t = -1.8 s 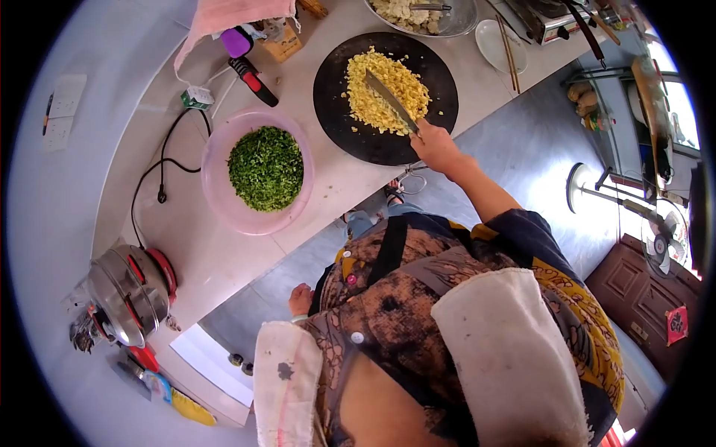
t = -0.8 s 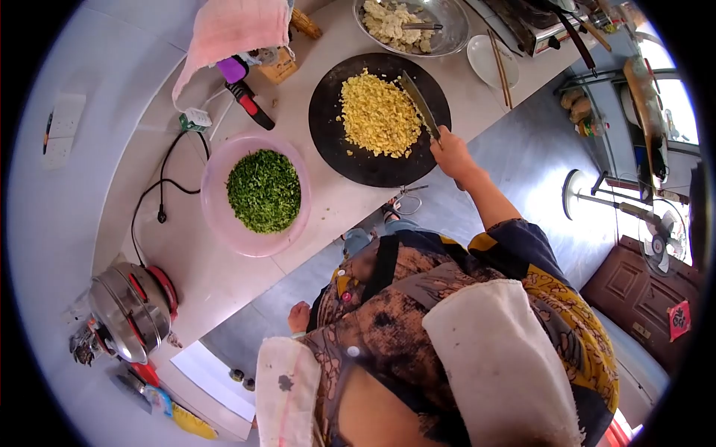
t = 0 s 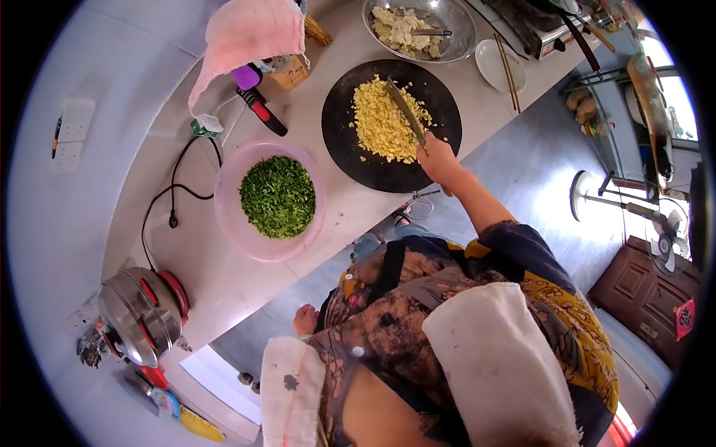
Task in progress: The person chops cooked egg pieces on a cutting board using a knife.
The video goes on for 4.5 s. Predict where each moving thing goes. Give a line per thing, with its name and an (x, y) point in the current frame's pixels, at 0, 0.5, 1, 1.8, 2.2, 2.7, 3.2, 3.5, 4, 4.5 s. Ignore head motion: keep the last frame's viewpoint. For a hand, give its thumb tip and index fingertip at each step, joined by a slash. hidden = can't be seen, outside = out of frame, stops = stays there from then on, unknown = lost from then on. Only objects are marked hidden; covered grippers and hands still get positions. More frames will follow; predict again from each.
steel cleaver: (406, 112) (395, 110) (367, 122) (377, 118) (387, 113) (399, 106) (372, 81) (371, 77) (398, 98) (430, 92)
left hand: (310, 307)/(311, 304) (307, 309)/(309, 307) (307, 313)/(305, 311) (301, 310)/(303, 308) (300, 313)/(303, 312) (303, 307)/(304, 306) (311, 311)/(310, 309) (329, 320)/(329, 317) (338, 315)/(337, 314) unknown
right hand: (419, 146)/(427, 144) (409, 147)/(417, 144) (390, 161)/(398, 154) (396, 154)/(405, 150) (402, 150)/(411, 146) (414, 142)/(422, 140) (411, 95)/(414, 89) (411, 86)/(411, 79) (441, 99)/(440, 95) (463, 116)/(460, 107)

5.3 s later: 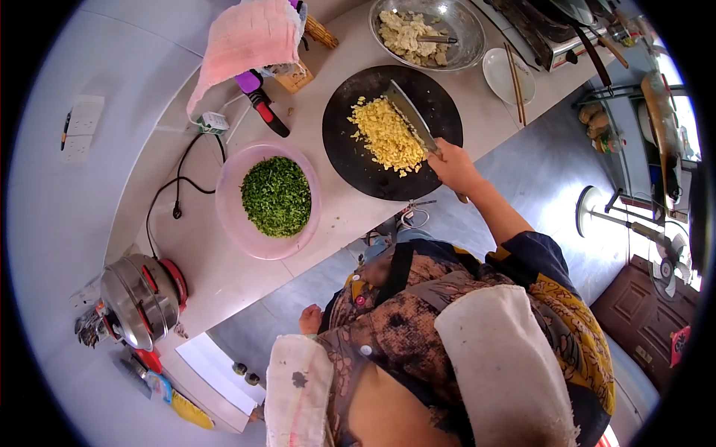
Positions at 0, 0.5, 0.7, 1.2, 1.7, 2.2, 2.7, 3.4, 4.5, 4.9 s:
steel cleaver: (413, 117) (400, 116) (392, 123) (381, 128) (377, 135) (395, 124) (406, 116) (394, 122) (364, 151) (372, 144)
right hand: (431, 156)/(436, 153) (424, 154)/(430, 149) (414, 154)/(420, 149) (405, 158)/(409, 149) (402, 164)/(408, 157) (419, 152)/(425, 148) (425, 149)/(431, 143) (415, 155)/(421, 148) (388, 186)/(395, 180) (393, 178)/(400, 172)

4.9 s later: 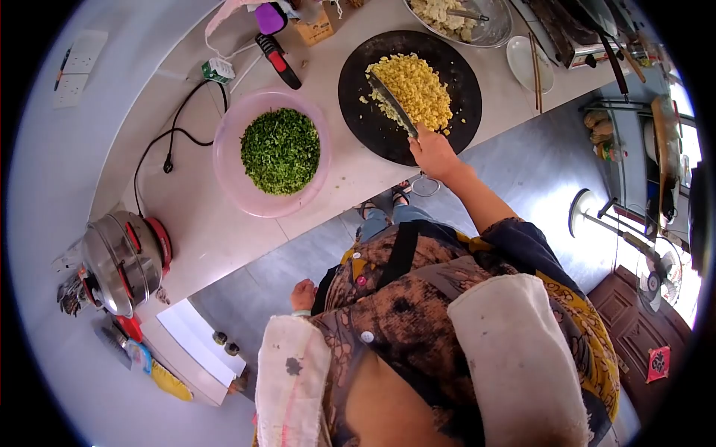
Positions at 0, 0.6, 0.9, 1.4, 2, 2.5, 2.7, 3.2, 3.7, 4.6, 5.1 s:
steel cleaver: (393, 103) (405, 92) (413, 88) (429, 80) (445, 77) (436, 84) (426, 90) (418, 86) (399, 102) (456, 92) (455, 95)
right hand: (411, 140)/(419, 135) (419, 131)/(427, 126) (428, 125)/(437, 123) (439, 120)/(449, 117) (457, 113)/(464, 111) (451, 121)/(459, 119) (441, 126)/(449, 122) (437, 128)/(443, 124) (423, 136)/(429, 131) (467, 133)/(473, 130) (461, 132)/(469, 132)

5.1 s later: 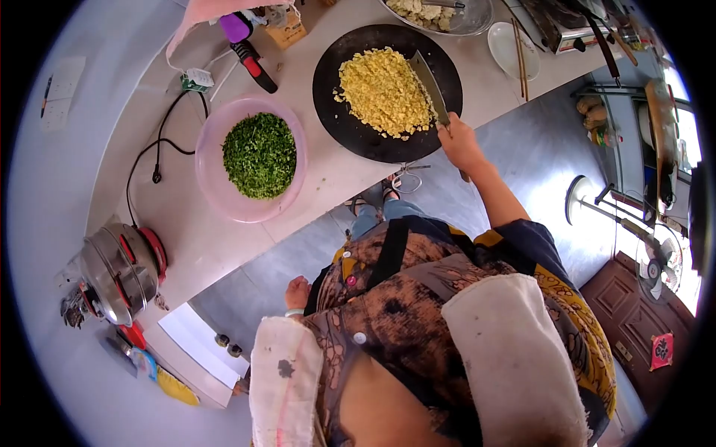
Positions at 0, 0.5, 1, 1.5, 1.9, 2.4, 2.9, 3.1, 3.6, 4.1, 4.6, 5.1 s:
steel cleaver: (431, 87) (433, 89) (430, 89) (403, 103) (403, 102) (368, 74) (356, 74) (381, 70) (406, 61) (393, 69) stops
right hand: (440, 126)/(448, 125) (446, 128)/(454, 127) (437, 127)/(445, 124) (417, 142)/(426, 139) (415, 142)/(424, 138) (391, 113)/(400, 107) (382, 107)/(392, 102) (401, 109)/(412, 105) (420, 96)/(430, 93) (411, 103)/(421, 100) (417, 99)/(426, 94) (418, 104)/(428, 100)

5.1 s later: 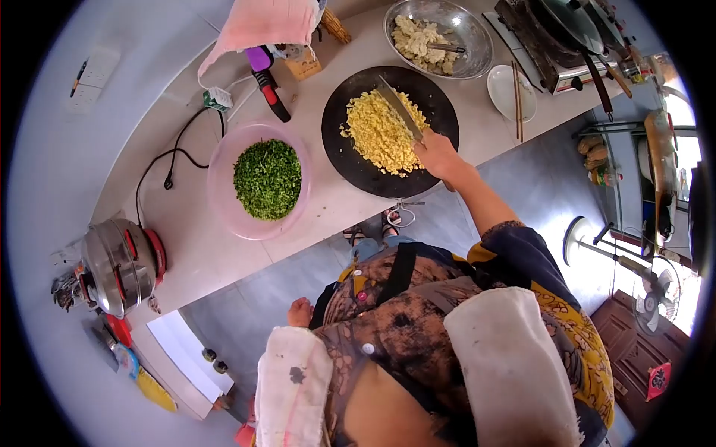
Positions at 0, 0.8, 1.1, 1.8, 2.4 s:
steel cleaver: (399, 107) (397, 119) (379, 133) (393, 133) (383, 142)
left hand: (306, 300)/(306, 298) (292, 275)/(292, 272) (284, 287)/(284, 286) (280, 278)/(281, 278) (282, 281)/(283, 280)
right hand: (415, 143)/(425, 140) (421, 158)/(431, 149) (401, 174)/(407, 164) (409, 171)/(414, 161) (399, 178)/(404, 168)

